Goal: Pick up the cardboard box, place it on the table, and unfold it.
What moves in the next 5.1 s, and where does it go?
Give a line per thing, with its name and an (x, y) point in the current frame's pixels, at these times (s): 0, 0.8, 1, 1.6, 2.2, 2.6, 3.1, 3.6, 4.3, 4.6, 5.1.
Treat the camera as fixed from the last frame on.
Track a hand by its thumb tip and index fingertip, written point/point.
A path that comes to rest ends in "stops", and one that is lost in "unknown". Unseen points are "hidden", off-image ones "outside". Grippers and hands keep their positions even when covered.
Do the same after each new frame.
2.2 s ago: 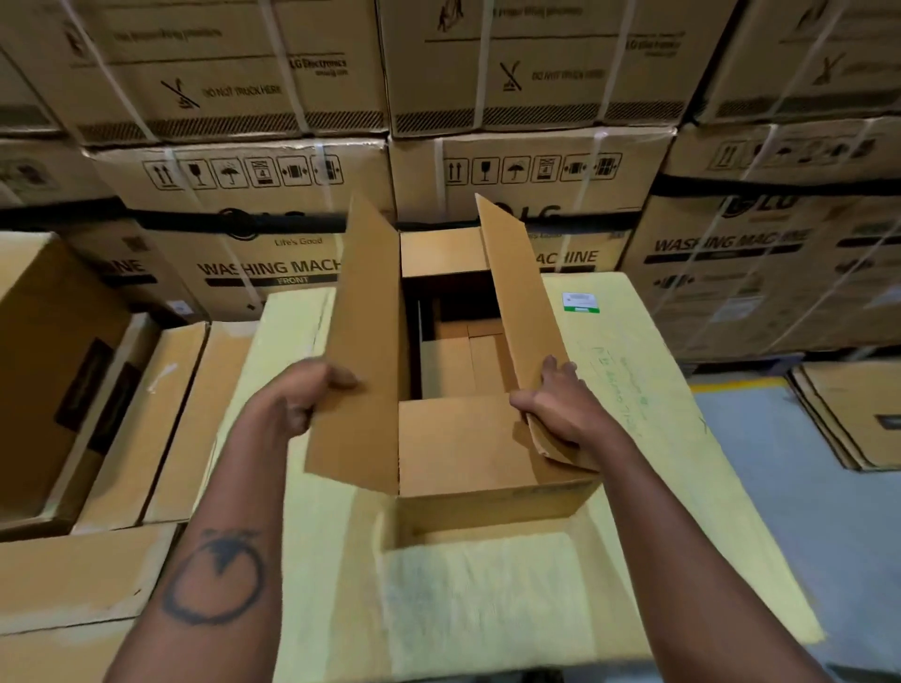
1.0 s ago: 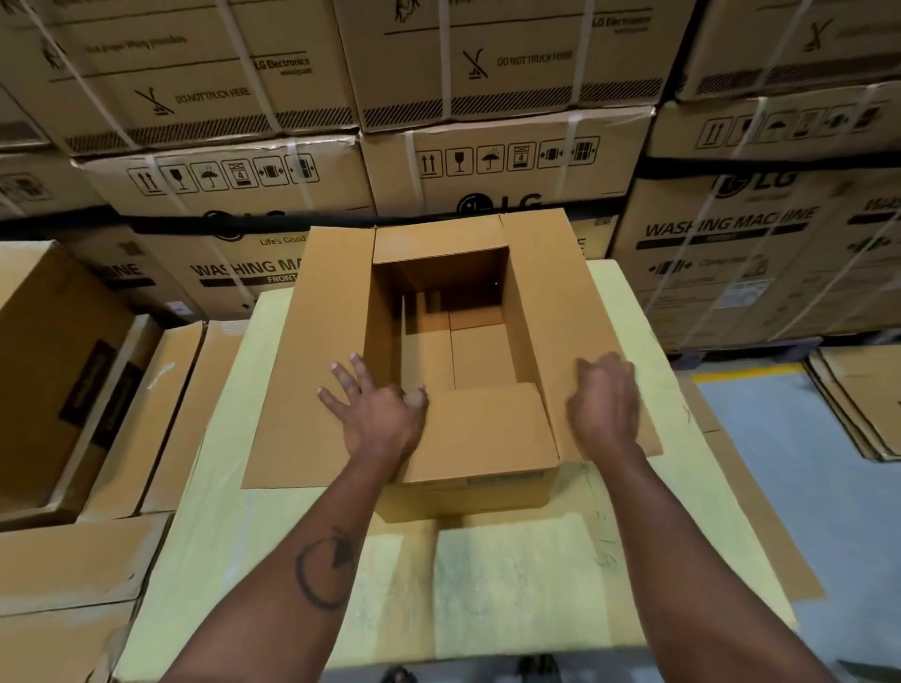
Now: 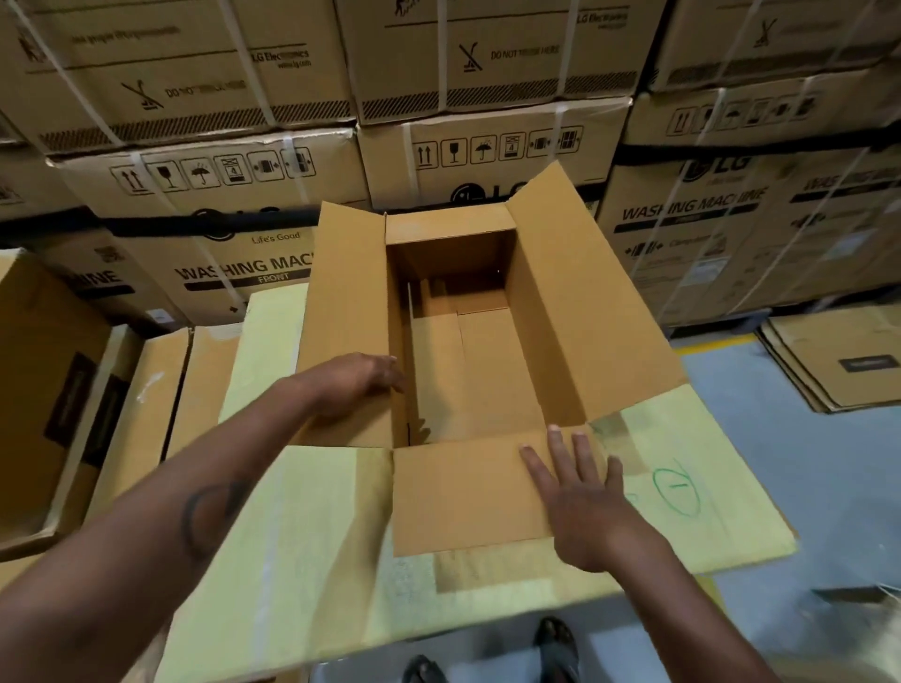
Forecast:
brown Crompton cardboard box: (472, 359) (462, 330) (458, 331) (473, 330) (442, 347) (451, 335) (485, 318) (457, 350) (448, 335) (434, 350) (397, 384)
left hand: (379, 391)/(408, 387) (448, 409)/(455, 403) (408, 385)/(422, 356) (443, 414)/(412, 409) (523, 416)/(505, 412) (525, 370)/(519, 313) (516, 406)/(517, 380) (517, 475)/(480, 422) (474, 430)/(456, 452) (396, 444)/(437, 455) (219, 377)/(275, 374)
right hand: (578, 513)/(526, 439) (450, 447)/(461, 420) (502, 425)/(502, 405) (480, 405)/(446, 391) (521, 370)/(549, 349) (526, 342)/(541, 317) (541, 352)/(561, 377) (524, 446)/(515, 414) (571, 363)/(566, 349) (514, 389)/(515, 388) (442, 418)/(487, 354)

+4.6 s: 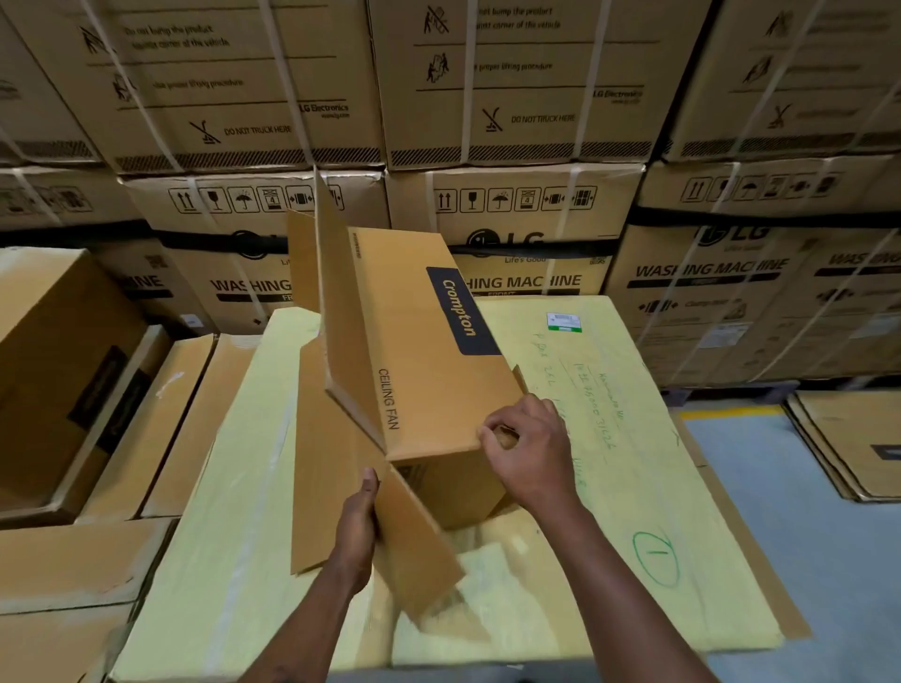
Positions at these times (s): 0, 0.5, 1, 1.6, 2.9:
brown Crompton cardboard box: (415, 380) (373, 407) (377, 400) (386, 406) (408, 405)
left hand: (369, 466)/(406, 482) (209, 380)/(262, 384) (283, 412)/(257, 345) (452, 427)/(434, 382) (450, 438)/(442, 390)
right hand: (482, 427)/(486, 427) (411, 446)/(466, 390) (447, 417)/(478, 379) (515, 397)/(521, 407) (549, 426)/(569, 416)

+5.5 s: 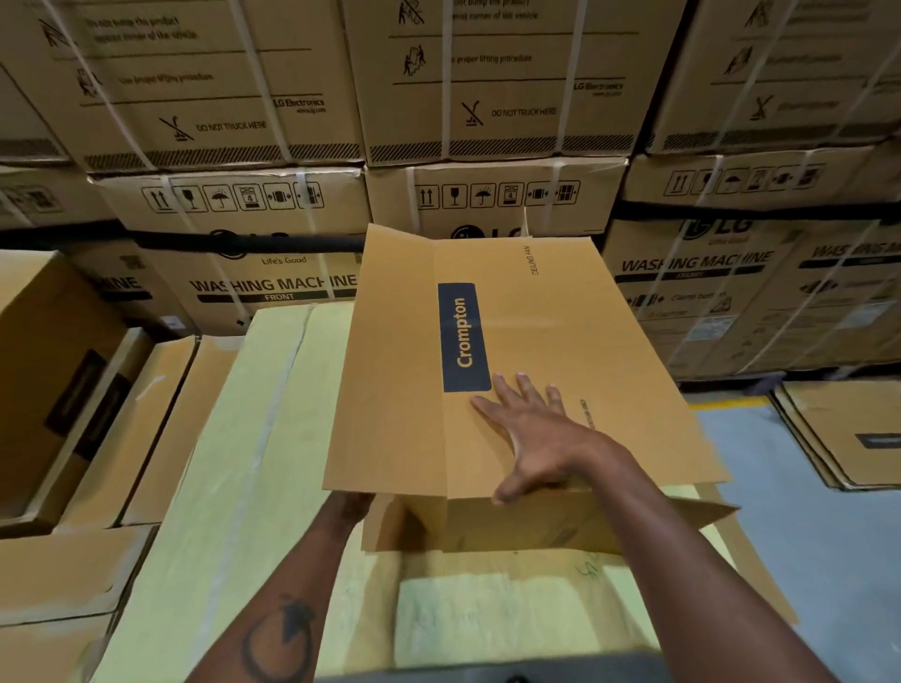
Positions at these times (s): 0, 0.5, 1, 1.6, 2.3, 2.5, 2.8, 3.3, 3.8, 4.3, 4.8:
brown Crompton cardboard box: (507, 380) (446, 469) (448, 476) (445, 473) (439, 476) (454, 477) (565, 465) (771, 470) (707, 480) stops
right hand: (494, 497)/(477, 388) (451, 520)/(453, 471) (467, 531)/(467, 491) (453, 449)/(463, 431) (507, 428)/(558, 427) (537, 423)/(558, 427) (686, 414)/(692, 403) outside (822, 428)/(820, 417) (831, 386)/(824, 378) (662, 352)/(652, 338)

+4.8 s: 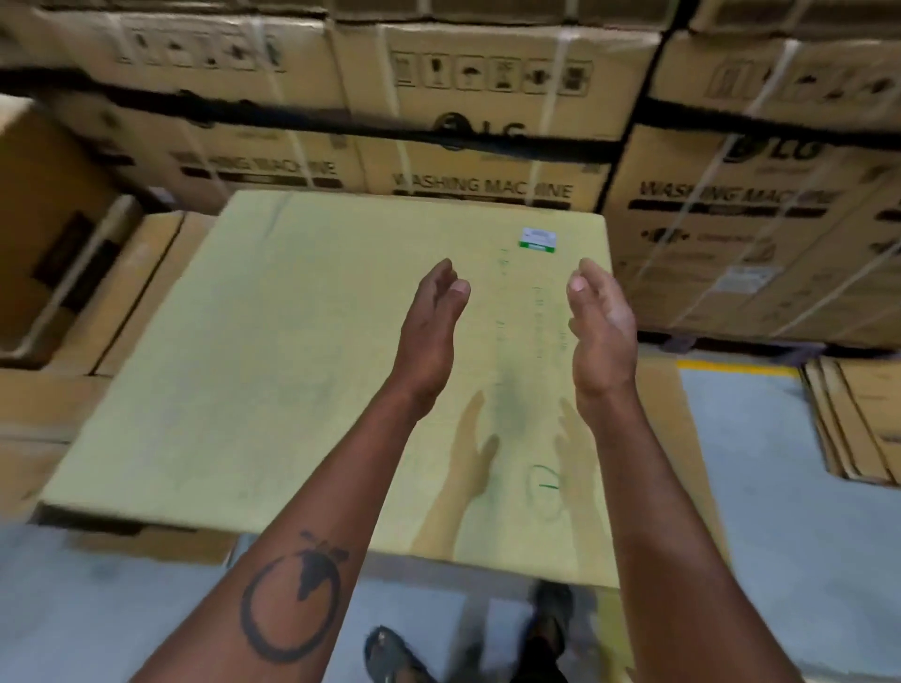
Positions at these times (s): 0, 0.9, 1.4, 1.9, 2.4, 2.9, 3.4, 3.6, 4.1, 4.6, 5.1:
brown Crompton cardboard box with pale tape marks: (42, 211) (42, 211) (42, 211) (62, 236) (84, 241) (175, 238) (328, 253) (377, 264) (453, 293) (406, 289) (402, 298)
left hand: (464, 286)/(451, 261) outside outside outside outside outside (98, 247)/(66, 246) (164, 269)/(139, 266) (266, 335)/(242, 310) (346, 280)/(306, 242) (352, 303)/(308, 245)
right hand: (569, 276)/(579, 262) outside outside outside outside outside (188, 255)/(220, 241) (259, 263)/(291, 243) (373, 325)/(432, 291) (310, 317)/(392, 279) (380, 263)/(391, 229)

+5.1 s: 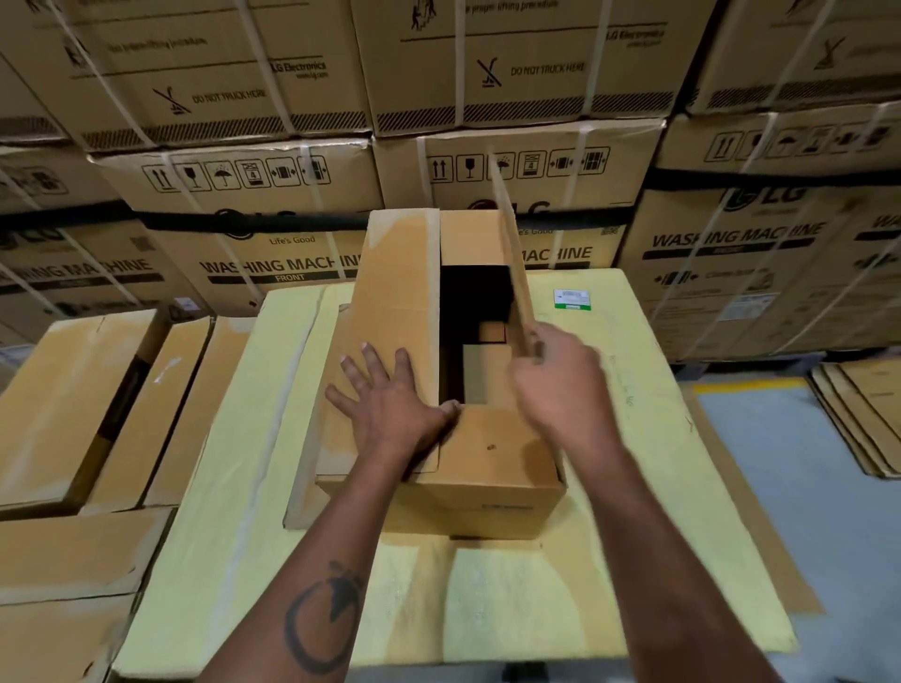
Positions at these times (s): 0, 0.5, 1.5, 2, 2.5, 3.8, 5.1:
brown Crompton cardboard box with pale tape marks: (439, 373) (440, 377) (436, 382) (426, 389) (443, 413) (428, 382) (396, 377)
left hand: (456, 400)/(397, 349) (446, 409)/(394, 356) (300, 440)/(297, 435) (337, 374)/(327, 366) (351, 379)/(347, 398) (450, 474)/(430, 476) (368, 507)/(410, 414)
right hand: (523, 367)/(517, 331) (579, 448)/(569, 434) (437, 439)/(466, 394) (426, 421)/(455, 385) (379, 604)/(418, 523) (477, 450)/(458, 455) (501, 368)/(506, 336)

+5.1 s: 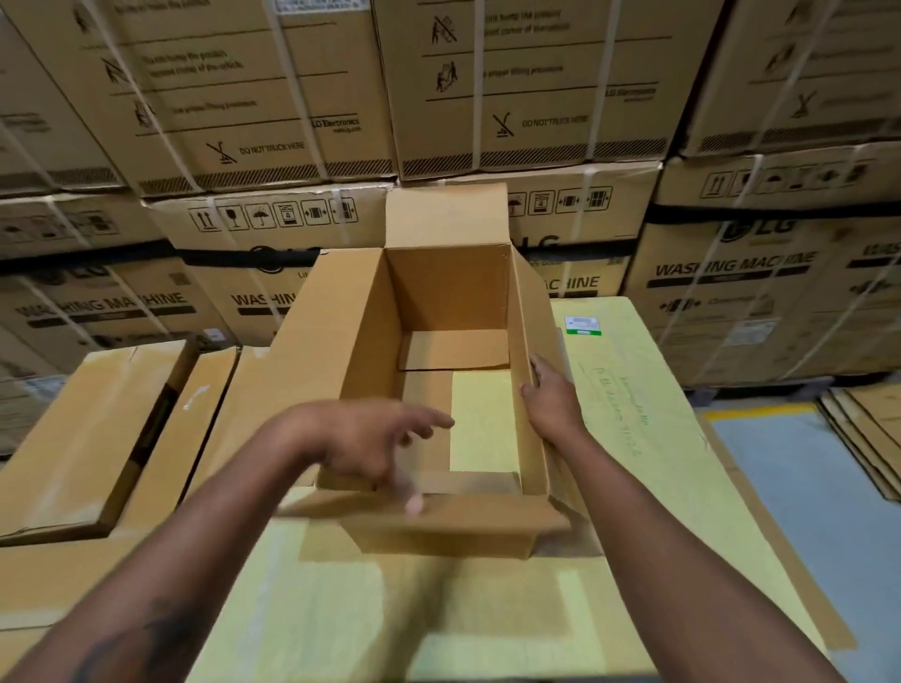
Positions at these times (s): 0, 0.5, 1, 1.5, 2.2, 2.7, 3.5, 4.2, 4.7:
brown Crompton cardboard box with pale tape marks: (436, 387) (420, 391) (444, 397) (402, 416) (417, 421) (429, 409) (402, 411) (392, 424) (396, 431)
left hand: (420, 501)/(450, 421) (432, 522)/(427, 510) (408, 550)/(393, 542) (314, 476)/(343, 449) (407, 422)/(395, 363) (403, 432)/(418, 389) (265, 411)/(238, 368) (507, 438)/(485, 407) (511, 446)/(494, 421)
right hand: (527, 382)/(530, 353) (537, 444)/(534, 409) (409, 408)/(429, 354) (381, 429)/(419, 368) (483, 411)/(519, 401) (535, 406)/(578, 400) (530, 369)/(512, 354) (483, 416)/(466, 422) (587, 440)/(570, 450)

